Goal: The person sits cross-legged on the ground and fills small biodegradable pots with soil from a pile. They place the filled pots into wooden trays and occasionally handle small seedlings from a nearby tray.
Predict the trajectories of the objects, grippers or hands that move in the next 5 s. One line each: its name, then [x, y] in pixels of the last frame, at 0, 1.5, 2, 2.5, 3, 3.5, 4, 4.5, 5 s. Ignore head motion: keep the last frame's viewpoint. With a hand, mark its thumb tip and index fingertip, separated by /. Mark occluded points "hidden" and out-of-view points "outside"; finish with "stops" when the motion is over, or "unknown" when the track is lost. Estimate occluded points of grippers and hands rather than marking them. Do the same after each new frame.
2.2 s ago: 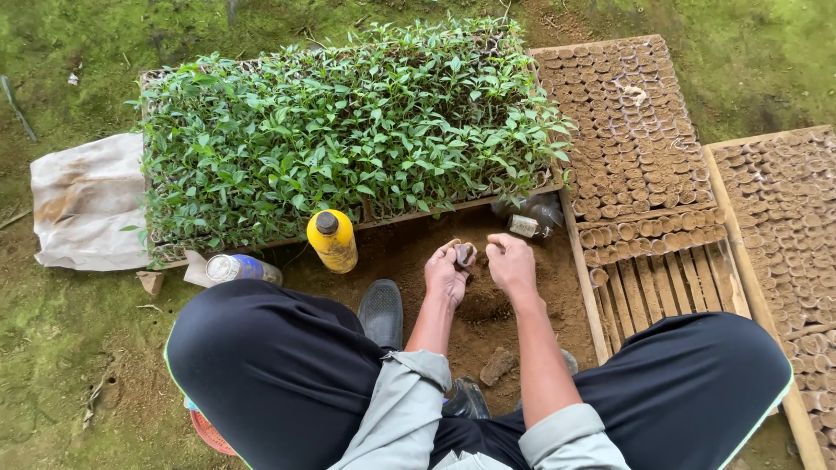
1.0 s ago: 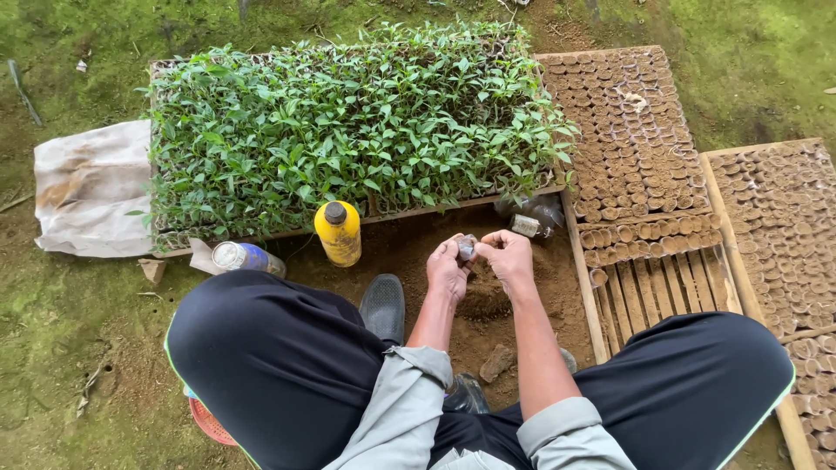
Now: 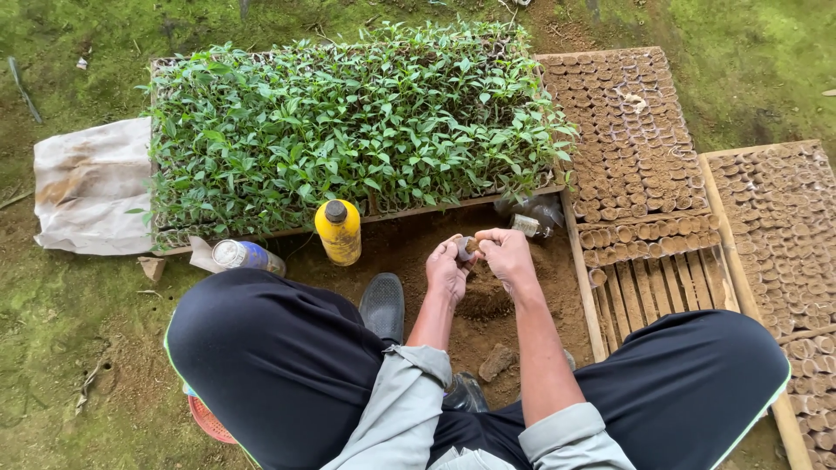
right hand: [486, 247]/[477, 235] [482, 256]/[486, 249] [477, 240]/[470, 229] [472, 236]/[479, 228] [475, 262]/[485, 250] [484, 260]/[486, 253] [468, 234]/[465, 226] [475, 235]/[476, 229] [475, 237]/[473, 230]

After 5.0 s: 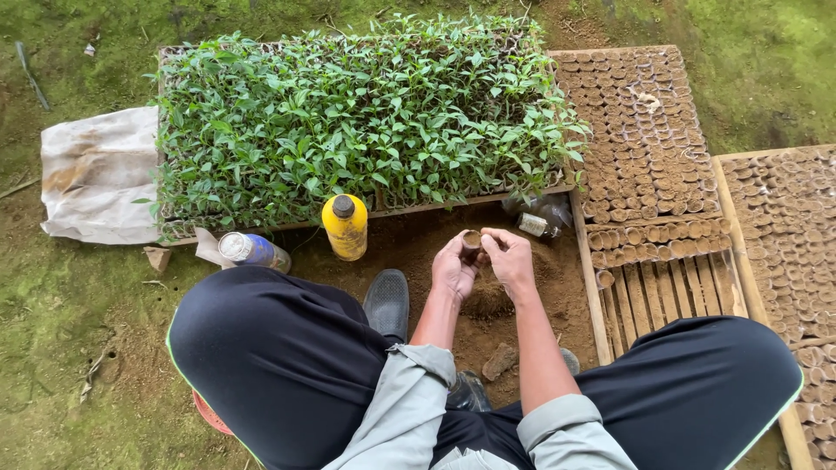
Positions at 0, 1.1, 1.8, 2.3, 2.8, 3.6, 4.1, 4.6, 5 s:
small plastic seedling pot: [472, 243] [470, 242] [467, 242] [468, 244] [472, 247] [475, 248] [469, 249] [477, 248] [486, 252]
left hand: [458, 235]/[466, 230] [452, 231]/[465, 228] [449, 232]/[460, 228] [452, 233]/[460, 229] [458, 235]/[466, 230] [456, 238]/[467, 234] [451, 238]/[459, 234] [462, 238]/[466, 234] [476, 237]/[483, 233]
right hand: [486, 237]/[483, 229] [482, 227]/[481, 232] [487, 261]/[488, 252] [477, 239]/[478, 230] [470, 239]/[477, 235] [487, 264]/[496, 253] [483, 271]/[483, 263] [491, 243]/[493, 238] [485, 244]/[490, 244]

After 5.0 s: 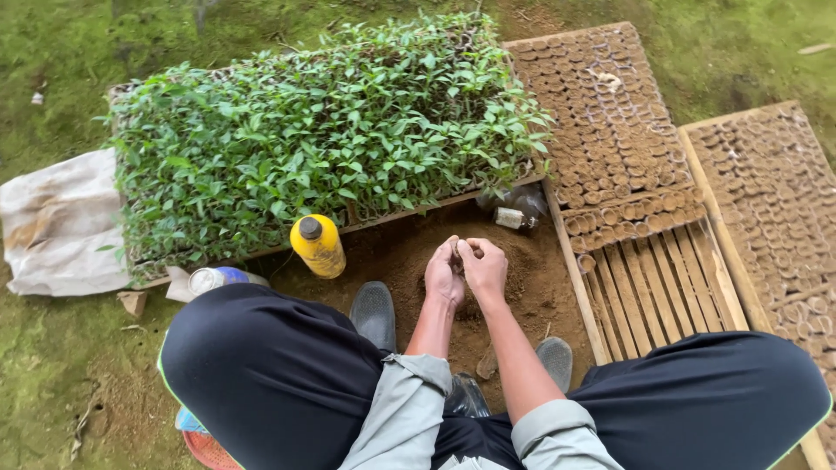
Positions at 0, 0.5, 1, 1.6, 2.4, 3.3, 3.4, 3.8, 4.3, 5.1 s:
small plastic seedling pot: [458, 253] [493, 255] [575, 262] [596, 254] [589, 257] [595, 251] stops
left hand: [450, 239]/[457, 234] [503, 239]/[512, 243] [573, 247]/[573, 262] [587, 272]/[574, 260] [586, 261]/[579, 260] [539, 262]/[532, 268] [532, 255]/[526, 268] [499, 237]/[499, 248] [482, 241]/[484, 248] [465, 222]/[471, 236]
right hand: [458, 245]/[464, 243] [499, 251]/[499, 245] [591, 258]/[588, 253] [605, 249]/[604, 246] [595, 249]/[594, 247] [572, 251]/[574, 246] [550, 245]/[553, 242] [534, 210]/[541, 199] [533, 201]/[537, 200] [493, 235]/[497, 223]

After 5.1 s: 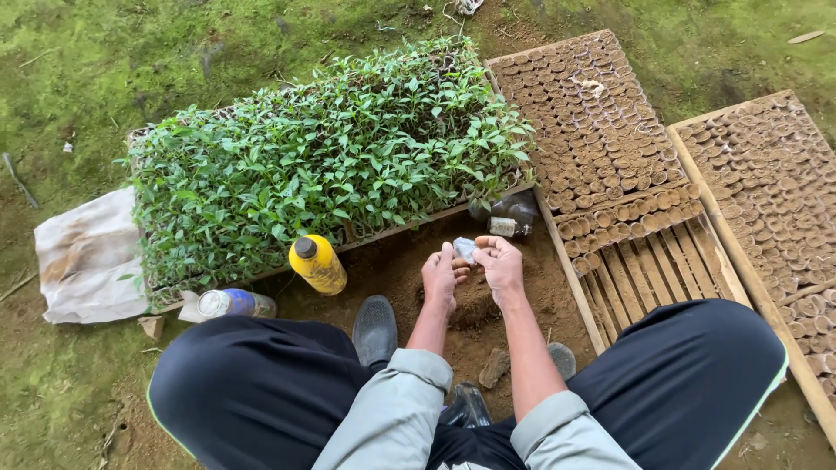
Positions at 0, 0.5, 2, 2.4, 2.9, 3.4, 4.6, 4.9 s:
small plastic seedling pot: [465, 248] [460, 263] [467, 255] [465, 254] [466, 260] [469, 260] [444, 269] [443, 268]
left hand: [445, 242]/[453, 254] [449, 259]/[444, 256] [461, 266]/[467, 264] [459, 264]/[461, 263] [461, 265]/[463, 266] [466, 271]/[464, 265] [440, 271]/[441, 273] [437, 270]/[439, 272]
right hand: [473, 252]/[476, 240] [483, 254]/[481, 252] [463, 262]/[461, 265] [463, 261]/[464, 263] [468, 267]/[465, 267] [472, 265]/[472, 262] [462, 268]/[472, 266] [458, 298]/[470, 286]

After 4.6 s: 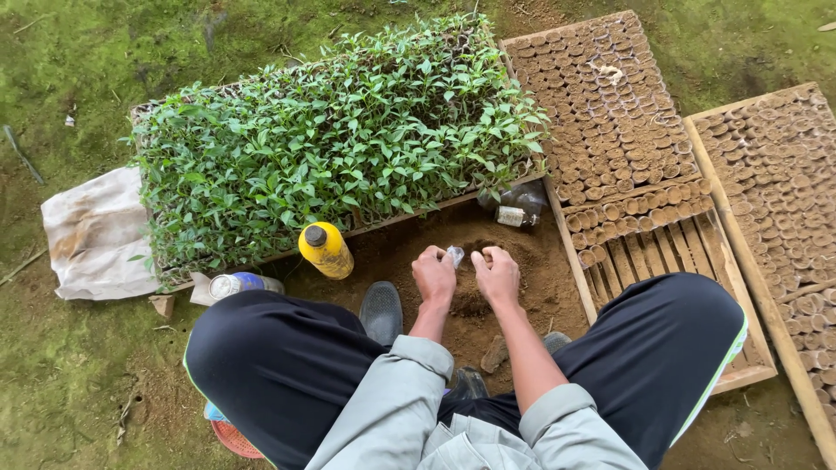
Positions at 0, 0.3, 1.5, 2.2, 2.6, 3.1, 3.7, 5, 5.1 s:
left hand: [449, 257]/[450, 259] [446, 256]/[448, 258] [458, 253]/[460, 254] [461, 252]/[465, 254] [450, 246]/[453, 253] [455, 246]/[459, 238] [451, 245]/[456, 234] stops
right hand: [472, 255]/[481, 253] [465, 285]/[478, 273] [471, 251]/[465, 239] [475, 258]/[465, 254] [472, 257]/[468, 254] [467, 261]/[461, 256] [469, 249]/[471, 250] [461, 271]/[466, 274] [474, 268]/[469, 266]

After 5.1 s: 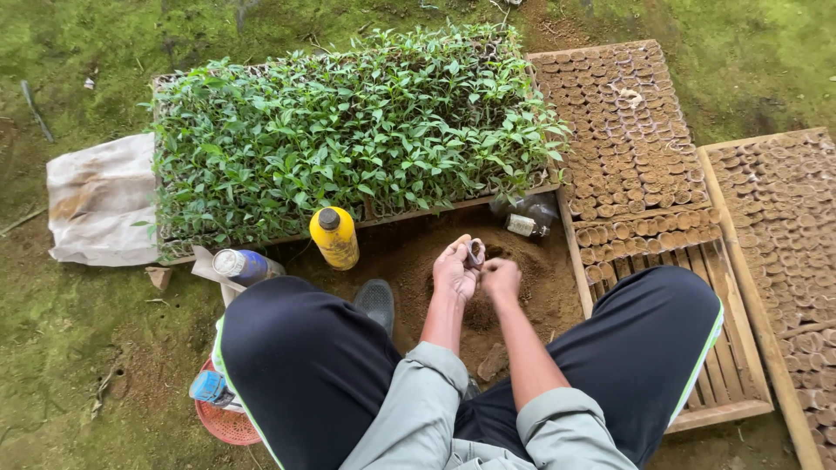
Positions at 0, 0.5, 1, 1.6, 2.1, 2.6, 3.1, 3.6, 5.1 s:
right hand: [479, 273]/[475, 271] [485, 242]/[483, 234] [490, 248]/[480, 236] [485, 238]/[494, 230] [471, 287]/[475, 267] [490, 248]/[490, 240] [480, 244]/[477, 234] [484, 243]/[484, 232] [487, 240]/[487, 232]

